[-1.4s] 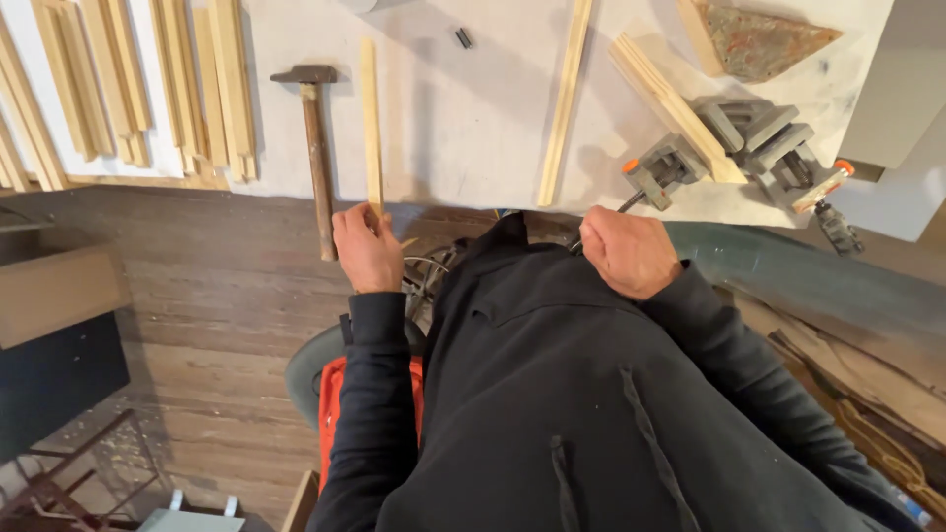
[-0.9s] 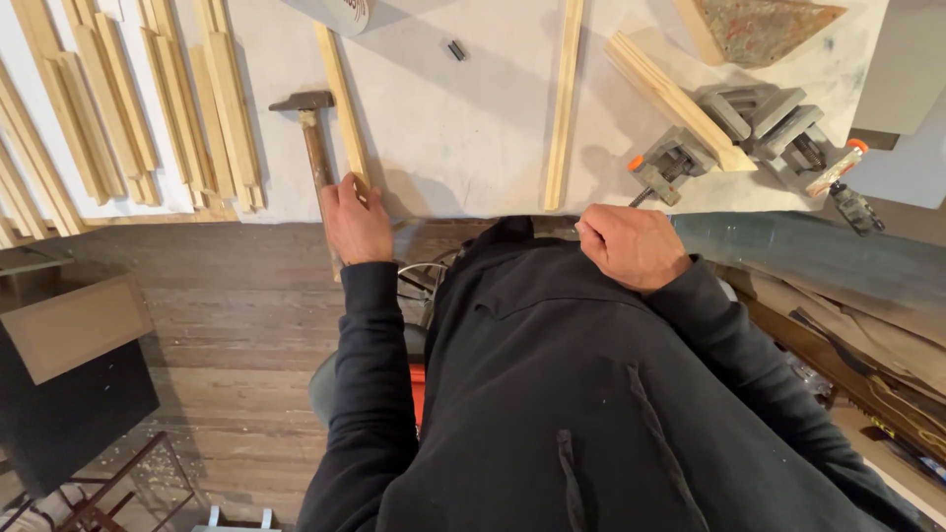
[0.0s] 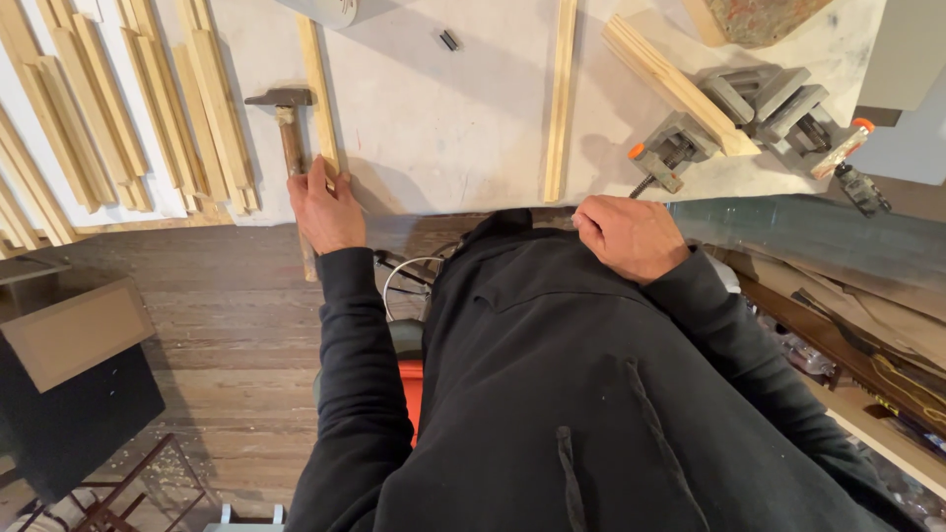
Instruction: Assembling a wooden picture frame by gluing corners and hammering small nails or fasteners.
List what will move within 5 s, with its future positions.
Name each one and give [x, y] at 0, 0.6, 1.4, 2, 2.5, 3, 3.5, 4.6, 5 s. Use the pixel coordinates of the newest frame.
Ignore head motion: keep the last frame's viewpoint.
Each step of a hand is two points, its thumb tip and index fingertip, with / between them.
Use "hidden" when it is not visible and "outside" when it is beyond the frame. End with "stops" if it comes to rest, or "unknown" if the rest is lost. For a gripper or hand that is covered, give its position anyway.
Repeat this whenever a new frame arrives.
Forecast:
thin wooden strip: [319, 100] [340, 117] stops
thin wooden strip: [560, 98] [560, 98] [741, 130] [735, 105] [749, 108] [723, 117] [711, 137] [716, 139] [730, 149]
mitered wooden frame piece: [677, 86] [677, 86] [677, 86] [683, 123] [714, 116] [710, 120] [711, 136] [757, 140] [849, 111]
gray metal corner clamp: [746, 118] [746, 118] [789, 117] [839, 95] [839, 95] [772, 120] [768, 111] stops
left hand: [343, 180]/[321, 160] [569, 130]/[539, 89] [701, 128]/[734, 97] [703, 121]/[720, 105] [713, 114]/[736, 101] [697, 118]/[716, 108] [683, 140]/[704, 129] [686, 149]/[706, 132] [727, 157]/[749, 142]
right hand: [578, 219]/[585, 220] [628, 209]/[656, 235] [812, 175]/[869, 138] [817, 146]/[816, 140] [813, 153]/[792, 159] [666, 234]/[659, 218] [753, 204]/[751, 210] [853, 123]/[841, 123] [872, 151]/[873, 137]

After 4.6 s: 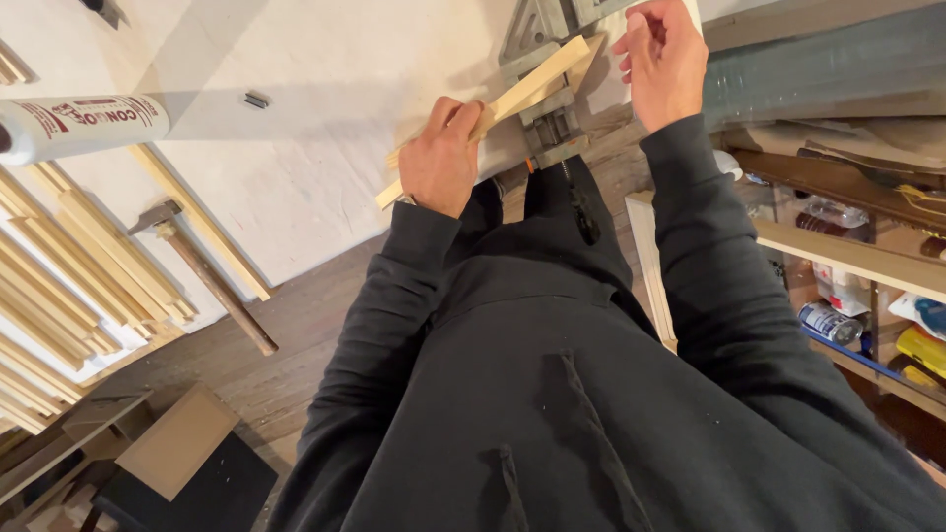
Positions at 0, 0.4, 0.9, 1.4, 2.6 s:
thin wooden strip: [488, 117] [478, 135] [658, 101] [619, 19] outside
mitered wooden frame piece: [485, 123] [490, 90] stops
left hand: [477, 133]/[481, 111] [496, 135]/[505, 113] unknown
right hand: [639, 20]/[632, 23] [628, 65]/[622, 51] [665, 184]/[669, 172] [617, 32]/[633, 35] [639, 57]/[644, 51]

